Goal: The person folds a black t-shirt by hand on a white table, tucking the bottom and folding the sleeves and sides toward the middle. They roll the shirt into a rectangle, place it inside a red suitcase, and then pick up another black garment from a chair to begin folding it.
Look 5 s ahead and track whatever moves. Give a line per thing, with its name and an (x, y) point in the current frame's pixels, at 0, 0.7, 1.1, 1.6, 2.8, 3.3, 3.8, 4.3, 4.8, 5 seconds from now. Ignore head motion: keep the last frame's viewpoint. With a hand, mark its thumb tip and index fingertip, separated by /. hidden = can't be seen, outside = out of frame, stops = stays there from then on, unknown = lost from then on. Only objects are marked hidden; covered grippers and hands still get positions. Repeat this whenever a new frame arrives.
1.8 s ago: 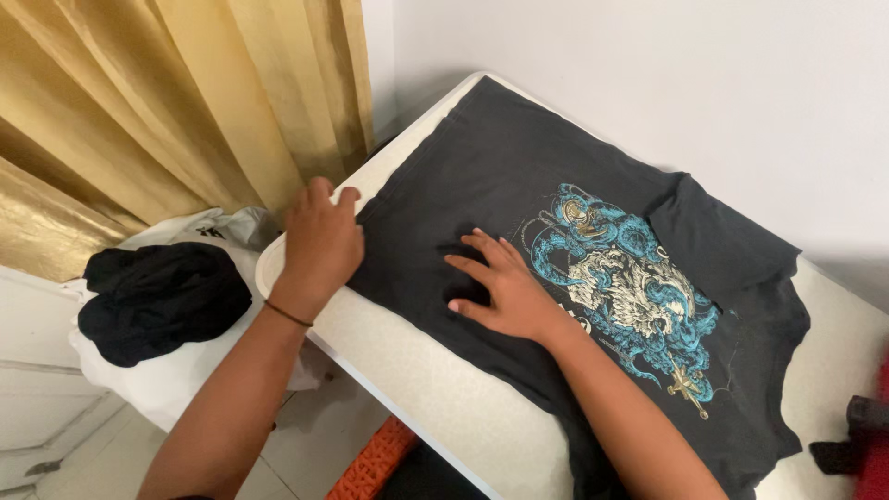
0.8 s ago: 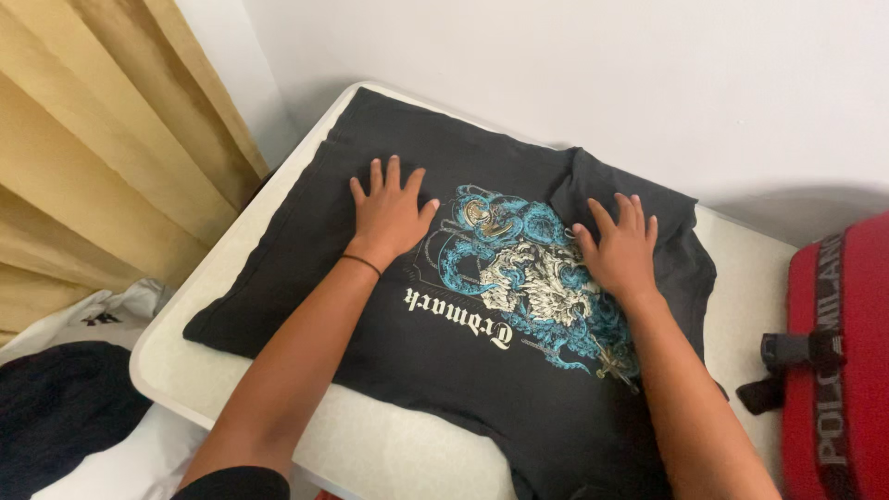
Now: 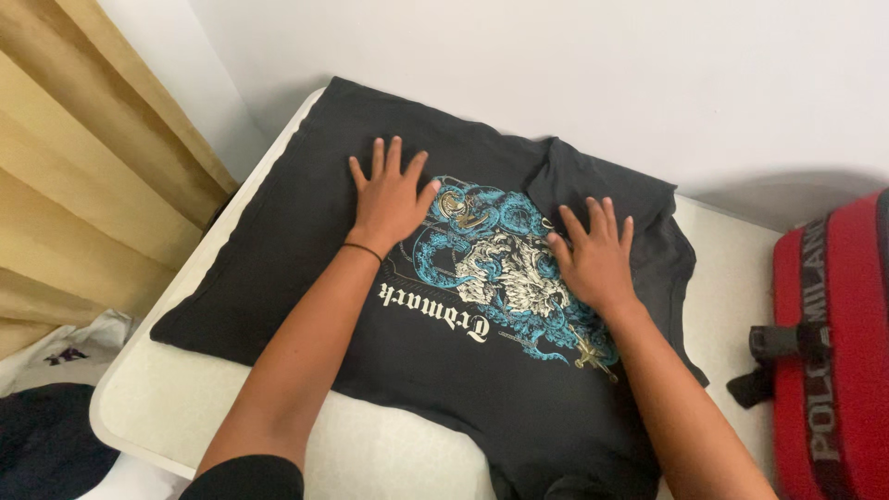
black graphic t-shirt: (451, 264) (452, 268) (454, 270) (450, 274) (456, 341) (463, 342) (469, 360) (469, 356) stops
left hand: (436, 183)/(422, 152) (518, 378)/(527, 312) (516, 379)/(524, 312) (462, 257)/(448, 219) (449, 323)/(427, 269) (428, 221)/(406, 204) (422, 251)/(405, 228) (408, 215)/(394, 201) (366, 205)/(352, 188) (360, 204)/(346, 188)
right hand: (552, 237)/(565, 207) (539, 410)/(543, 358) (550, 478)/(553, 416) (547, 257)/(562, 231) (554, 321)/(565, 283) (574, 250)/(586, 228) (582, 288)/(593, 260) (590, 258)/(601, 234) (599, 253)/(608, 224) (599, 254)/(607, 225)

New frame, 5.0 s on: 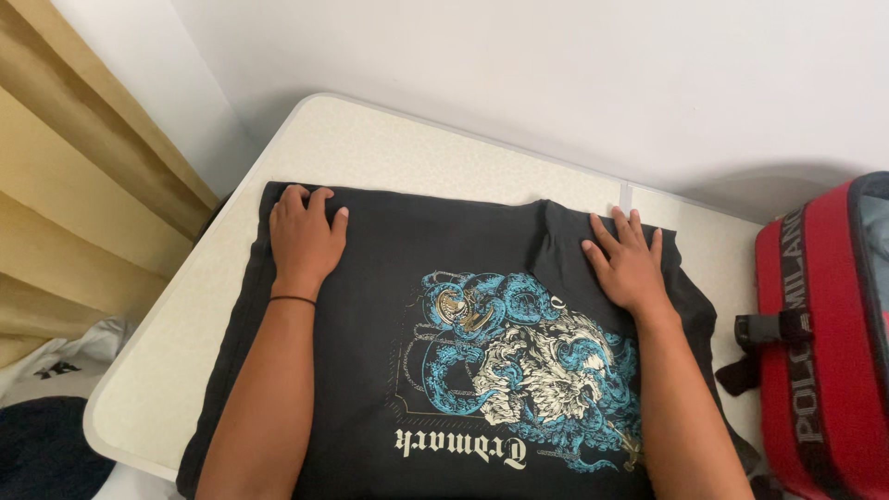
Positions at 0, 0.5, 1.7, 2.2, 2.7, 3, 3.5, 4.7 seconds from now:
black graphic t-shirt: (465, 354) (461, 351) (468, 390) (467, 395) (471, 401) (470, 398) (469, 397) (468, 386)
left hand: (343, 211)/(327, 196) (327, 211)/(327, 181) (281, 283)/(277, 276) (282, 327)/(282, 320) (438, 342)/(430, 326) (445, 277)/(425, 285) (387, 262)/(357, 253) (350, 261)/(322, 262)
right hand: (587, 247)/(593, 218) (622, 250)/(614, 217) (650, 318)/(651, 303) (635, 345)/(626, 309) (566, 355)/(557, 339) (555, 340)/(553, 332) (530, 318)/(537, 275) (599, 292)/(619, 275)

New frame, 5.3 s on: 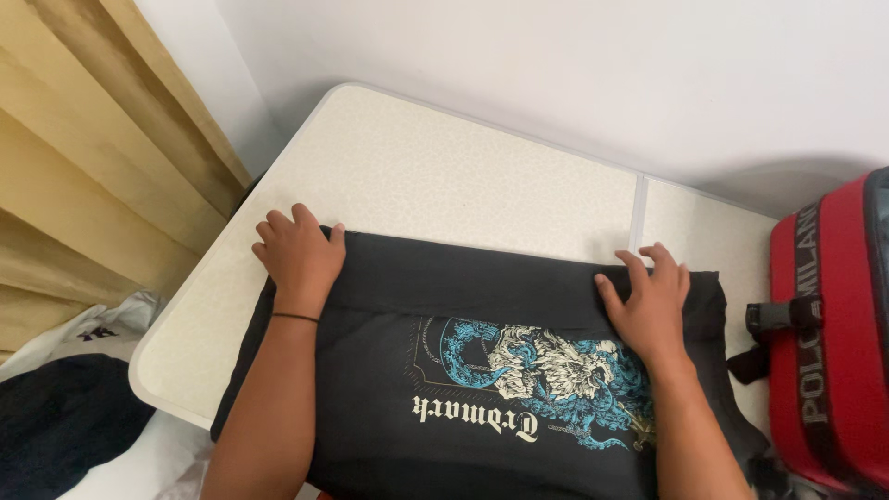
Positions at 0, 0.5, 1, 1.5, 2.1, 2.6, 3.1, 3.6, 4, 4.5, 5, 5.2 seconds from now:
black graphic t-shirt: (493, 368) (495, 369) (492, 367) (484, 318) (493, 268) (493, 265) (500, 256) (503, 243) (503, 252) (511, 258) (502, 275) (505, 287)
left hand: (337, 228)/(303, 224) (420, 253)/(380, 242) (422, 269)/(372, 236) (426, 212)/(378, 183) (429, 163)/(390, 136) (408, 161)/(392, 134) (413, 160)/(394, 128) (419, 188)/(392, 154) (379, 244)/(353, 203) (351, 247)/(337, 214) (492, 341)/(490, 312) (556, 433)/(568, 406)
right hand: (601, 281)/(620, 255) (580, 305)/(593, 273) (576, 305)/(592, 268) (572, 248)/(590, 214) (578, 193)/(599, 165) (580, 186)/(600, 158) (584, 180)/(605, 153) (572, 183)/(587, 158) (500, 284)/(504, 244) (540, 298)/(545, 259) (570, 356)/(573, 316) (596, 396)/(602, 353)

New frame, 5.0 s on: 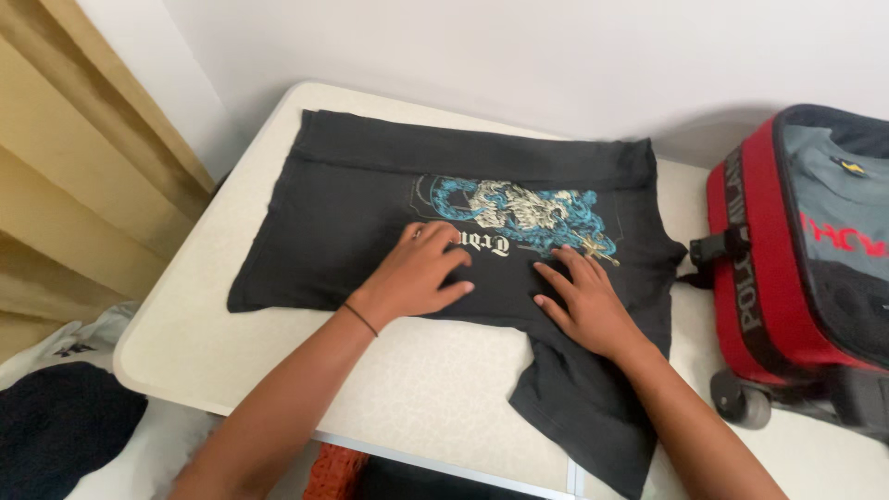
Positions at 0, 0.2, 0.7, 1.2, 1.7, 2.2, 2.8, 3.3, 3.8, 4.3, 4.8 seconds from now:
left hand: (468, 290)/(463, 266) (531, 366)/(539, 342) (537, 413)/(548, 397) (532, 412)/(550, 392) (563, 374)/(554, 371) (553, 320)/(551, 330) (530, 276)/(540, 288) (530, 288)/(534, 284) (532, 289)/(522, 278) (520, 281)/(515, 268) (543, 308)/(535, 274)
right hand: (539, 301)/(538, 266) (564, 334)/(566, 295) (594, 353)/(599, 311) (625, 413)/(619, 399) outside/(615, 413) (625, 387)/(626, 365) (614, 261)/(613, 271) (615, 267)/(617, 272) (581, 272)/(589, 256) (583, 250)/(601, 234) (573, 264)/(579, 251)

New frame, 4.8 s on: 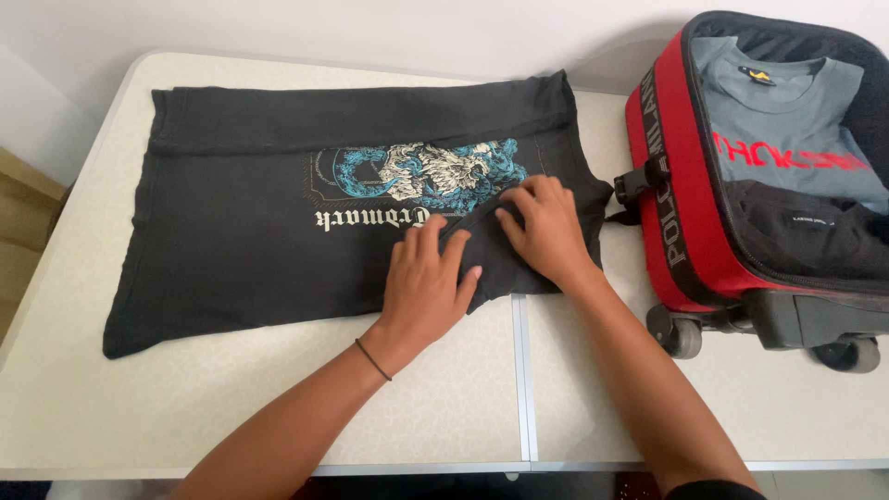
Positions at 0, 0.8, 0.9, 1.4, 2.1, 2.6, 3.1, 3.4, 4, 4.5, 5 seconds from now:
black graphic t-shirt: (368, 203) (372, 207) (374, 208) (376, 200) (368, 205) (364, 201) (367, 204) (367, 219) (371, 177) stops
left hand: (475, 272)/(461, 236) (473, 321)/(461, 255) (462, 320)/(454, 258) (292, 262)/(271, 215) (230, 262)/(193, 227) (189, 289)/(125, 299) (135, 305)/(99, 294) (107, 317)/(74, 296) (141, 188)/(118, 169) (173, 201)/(147, 173) (136, 194)/(120, 174)
right hand: (502, 215)/(507, 200) (505, 261)/(502, 218) (505, 260)/(502, 217) (508, 255)/(505, 212) (511, 260)/(514, 216) (542, 297)/(529, 264) (566, 287)/(538, 268) (563, 290)/(547, 285) (554, 174)/(545, 169) (525, 189)/(526, 183) (526, 171)/(527, 175)

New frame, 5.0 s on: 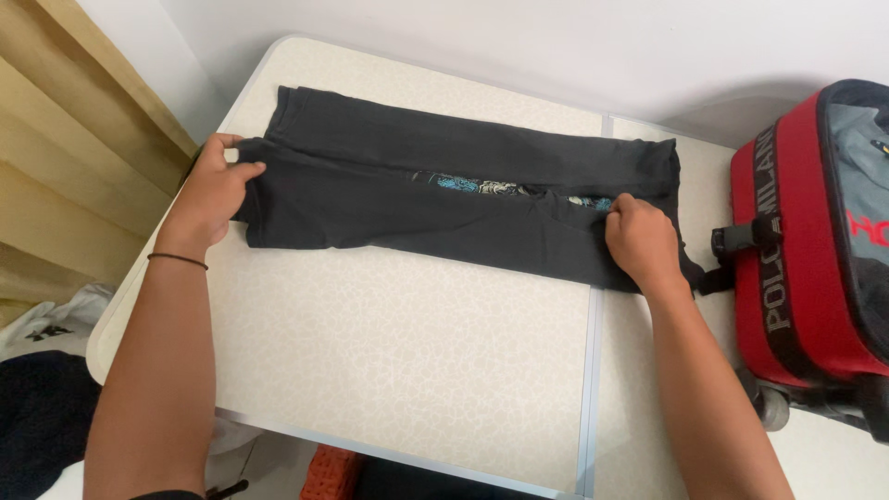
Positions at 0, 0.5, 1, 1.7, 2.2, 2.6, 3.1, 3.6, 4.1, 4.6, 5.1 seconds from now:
black graphic t-shirt: (465, 189) (463, 188) (467, 191) (458, 214) (458, 215) (457, 220) (460, 218) (457, 222) (455, 220) (460, 214) (489, 202)
left hand: (259, 163)/(248, 143) (265, 177)/(244, 133) (401, 214)/(385, 168) (375, 221)/(363, 177) (323, 172)/(330, 164) (307, 178)/(319, 166) (375, 167)/(375, 144) (367, 173)/(327, 130) (348, 161)/(311, 121) (439, 222)/(424, 179) (424, 241)/(427, 200)
right hand: (618, 210)/(618, 214) (612, 215)/(615, 215) (530, 234)/(533, 199) (564, 236)/(562, 195) (609, 217)/(580, 195) (614, 210)/(587, 193) (547, 181)/(542, 159) (544, 202)/(566, 164) (564, 187)/(601, 160) (498, 219)/(525, 182) (533, 190)/(541, 155)

